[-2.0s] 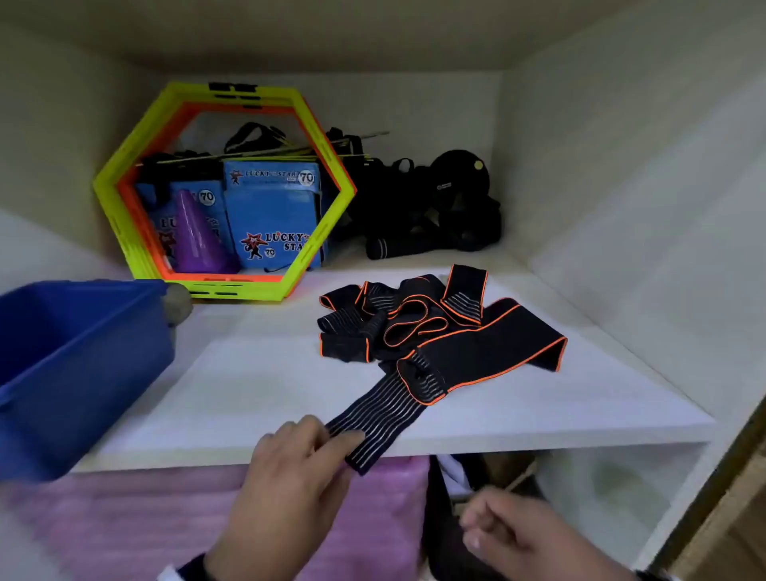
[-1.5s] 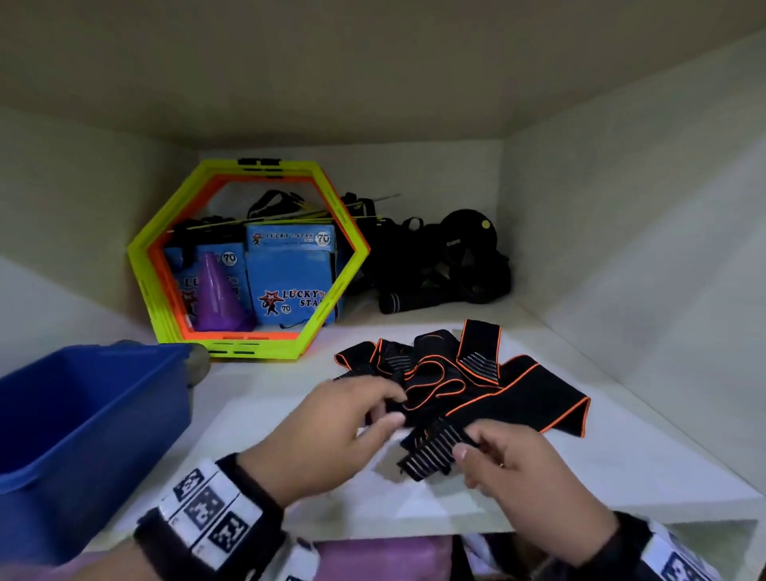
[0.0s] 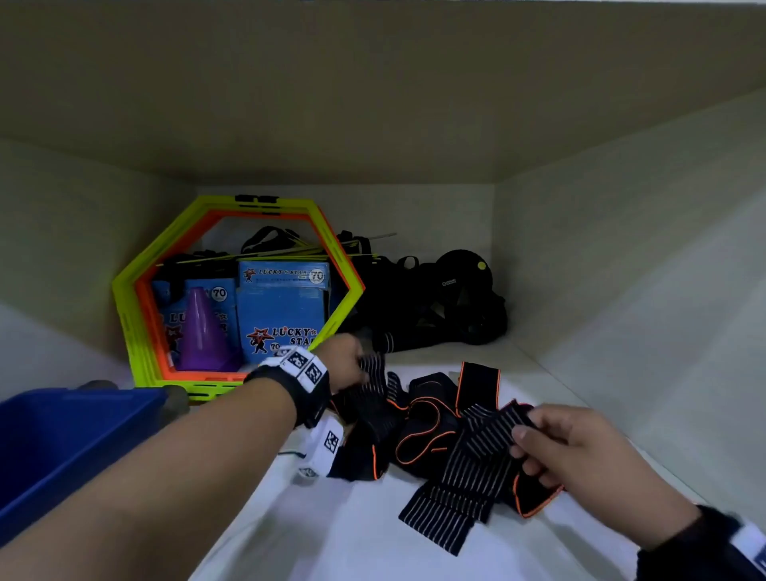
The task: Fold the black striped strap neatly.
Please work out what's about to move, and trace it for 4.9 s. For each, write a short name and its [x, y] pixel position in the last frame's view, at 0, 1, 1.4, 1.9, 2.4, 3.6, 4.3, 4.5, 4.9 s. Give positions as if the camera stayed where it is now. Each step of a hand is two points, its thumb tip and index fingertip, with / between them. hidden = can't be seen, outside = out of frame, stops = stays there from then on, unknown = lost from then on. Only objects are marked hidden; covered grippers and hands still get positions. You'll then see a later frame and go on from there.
black strap with white stripes: [461, 479] [477, 356] [457, 373] [427, 394] [404, 406] [350, 394] [308, 411] [312, 436] [267, 398]
left hand: [367, 380]/[354, 374] [429, 256]/[431, 253] [405, 279]/[408, 275] [354, 316]/[373, 302] [336, 313]/[352, 309] [308, 263]/[313, 256] [298, 307]/[302, 244] [308, 329]/[325, 298] [222, 288]/[228, 236]
right hand: [516, 432]/[520, 456] [506, 245]/[509, 257] [464, 270]/[461, 293] [430, 299]/[423, 315] [400, 327]/[392, 345] [356, 289]/[381, 289] [342, 280]/[335, 267] [339, 304]/[332, 295] [273, 488]/[278, 451]

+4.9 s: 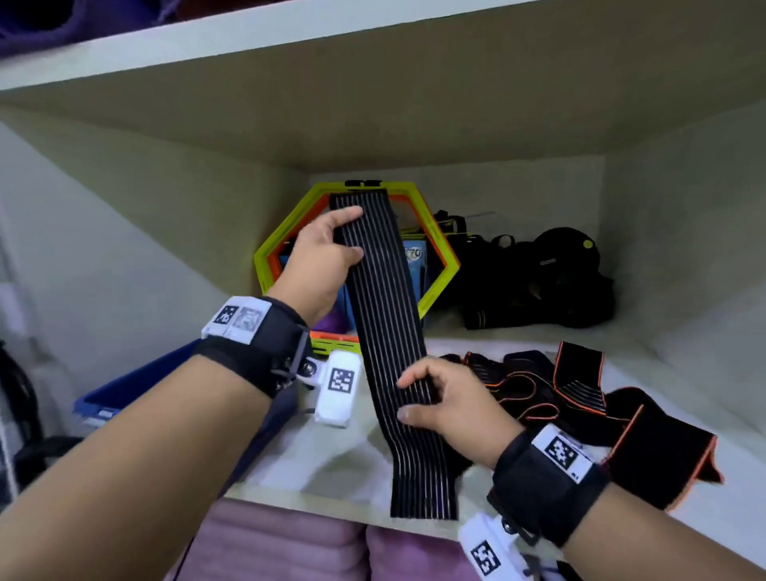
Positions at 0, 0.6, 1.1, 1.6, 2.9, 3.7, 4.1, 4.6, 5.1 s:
black strap with white stripes: [391, 347] [359, 361] [407, 366] [419, 375] [470, 324] [465, 472] [470, 440] [466, 441] [472, 439]
black strap with orange edges: [656, 455] [656, 455] [601, 497] [505, 433] [591, 418] stops
bunch of black straps with orange trim: [533, 389] [533, 389] [533, 389] [510, 368] [559, 359] stops
left hand: [357, 258]/[361, 216] [339, 267]/[344, 231] [410, 278]/[421, 244] [419, 283]/[432, 252] [442, 246]/[446, 213] [448, 360]/[458, 362] [455, 365]/[451, 362] [460, 384]/[465, 393] [457, 526]/[463, 496]
right hand: [397, 416]/[401, 388] [469, 414]/[483, 405] [615, 530]/[592, 480] [500, 415]/[455, 378] [492, 413]/[467, 375] [501, 493]/[490, 480] [466, 520]/[467, 464] [495, 534]/[467, 485] [499, 522]/[488, 495]

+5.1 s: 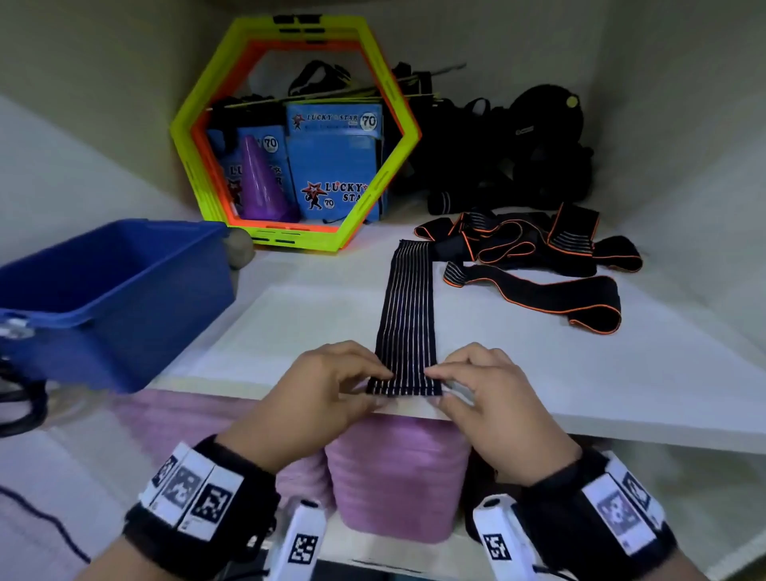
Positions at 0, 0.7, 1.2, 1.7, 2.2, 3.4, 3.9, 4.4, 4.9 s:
black strap with white stripes: [408, 320] [408, 321] [410, 321] [408, 321] [400, 328] [405, 335] [412, 344] [413, 354] [414, 357]
left hand: [385, 401]/[395, 374] [384, 357]/[375, 374] [397, 410]/[386, 359] [386, 349]/[350, 383] [396, 372]/[388, 354] [390, 395]/[386, 343] [379, 356]/[368, 387] [381, 359]/[390, 351] [404, 410]/[394, 350]
right hand: [430, 396]/[421, 372] [432, 361]/[455, 392] [418, 402]/[432, 352] [435, 364]/[449, 390] [418, 382]/[433, 351] [425, 389]/[432, 344] [435, 343]/[472, 394] [428, 360]/[428, 360] [437, 366]/[430, 364]

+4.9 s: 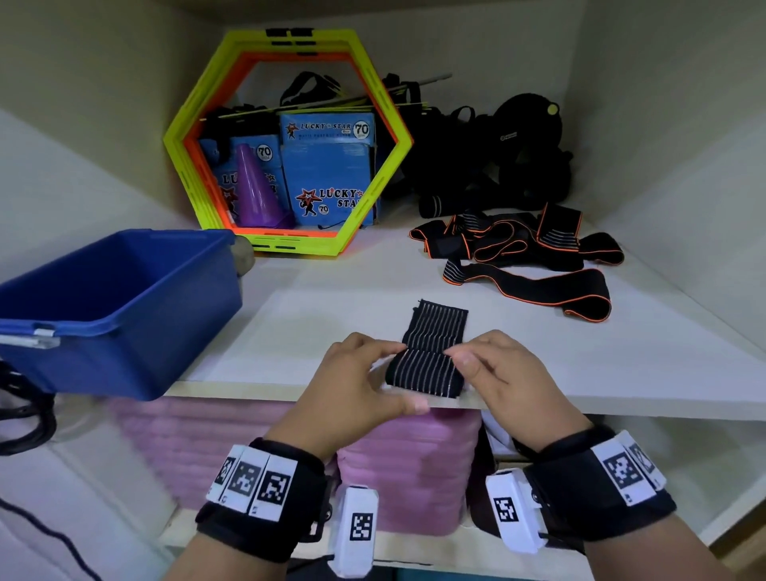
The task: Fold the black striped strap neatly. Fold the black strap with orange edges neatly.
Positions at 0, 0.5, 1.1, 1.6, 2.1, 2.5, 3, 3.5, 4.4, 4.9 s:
black strap with white stripes: [430, 350] [432, 348] [429, 338] [408, 344] [341, 347] [245, 346] [224, 332] hidden hidden hidden
black strap with orange edges: [535, 289] [535, 289] [535, 289] [535, 289] [535, 289] [535, 289] [535, 289] [535, 289] [537, 253] [582, 174]
left hand: [425, 399]/[408, 345] [403, 352]/[393, 386] [407, 350]/[386, 368] [407, 378]/[405, 334] [321, 349]/[309, 338] [247, 373]/[250, 348] [234, 355]/[231, 321] [437, 236]/[442, 245] [485, 170]/[498, 152] [563, 96]/[558, 64]
right hand: [454, 356]/[443, 356] [453, 357]/[474, 378] [430, 339]/[452, 326] [419, 362]/[427, 307] [354, 345]/[379, 326] [287, 352]/[289, 330] [287, 341]/[306, 295] [535, 247]/[548, 256] [591, 124]/[586, 126] [578, 46]/[585, 54]

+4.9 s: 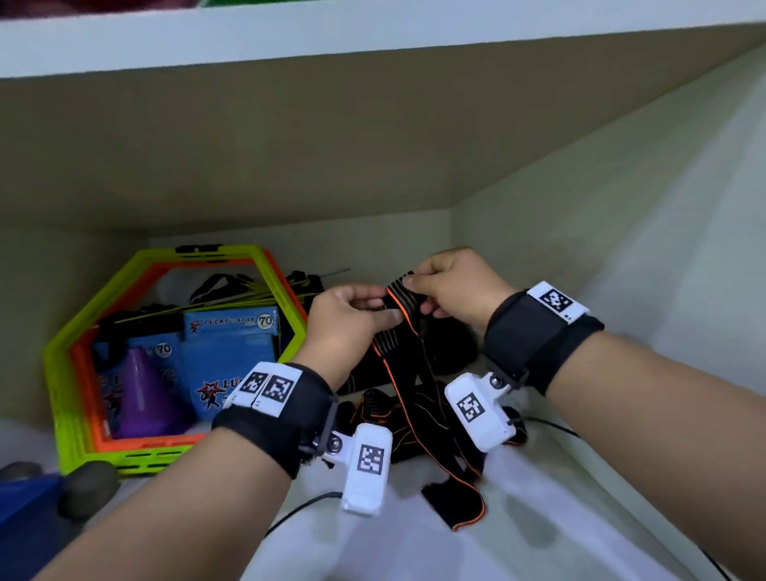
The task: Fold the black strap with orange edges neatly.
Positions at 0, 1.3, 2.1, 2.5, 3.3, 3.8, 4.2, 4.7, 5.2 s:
black strap with orange edges: [419, 395] [337, 452] [296, 501] [320, 499] [347, 562] [334, 565] [327, 568] stops
left hand: [399, 317]/[387, 294] [307, 323]/[306, 292] [309, 398]/[291, 361] [317, 409]/[310, 356] [334, 474]/[347, 454] [284, 553]/[306, 564] outside outside outside
right hand: [402, 280]/[408, 286] [312, 349]/[334, 340] [352, 339]/[339, 331] [320, 454]/[318, 442] outside outside outside outside outside

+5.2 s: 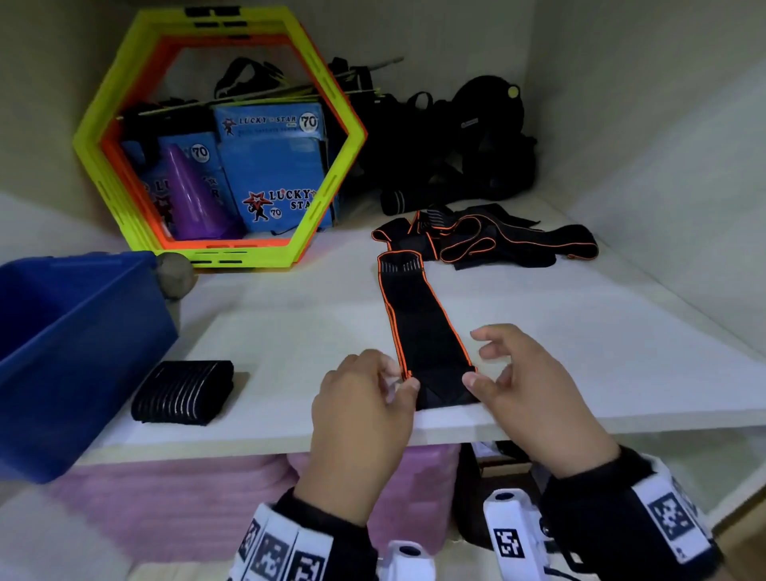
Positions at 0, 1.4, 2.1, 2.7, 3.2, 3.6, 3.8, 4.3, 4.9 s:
black strap with orange edges: [421, 332] [449, 333] [439, 333] [437, 345] [434, 344] [436, 362] [434, 365] [346, 385] [296, 387]
left hand: [411, 378]/[402, 383] [423, 355]/[407, 399] [432, 398]/[420, 356] [420, 366]/[413, 391] [435, 398]/[415, 346] [410, 355]/[393, 401] [408, 356]/[397, 359] [324, 397]/[317, 375] [283, 314]/[273, 304]
right hand: [466, 376]/[466, 345] [460, 351]/[491, 373] [464, 389]/[461, 347] [468, 360]/[487, 358] [465, 384]/[461, 345] [471, 353]/[496, 390] [466, 354]/[486, 379] [379, 387]/[381, 382] [335, 366]/[348, 351]

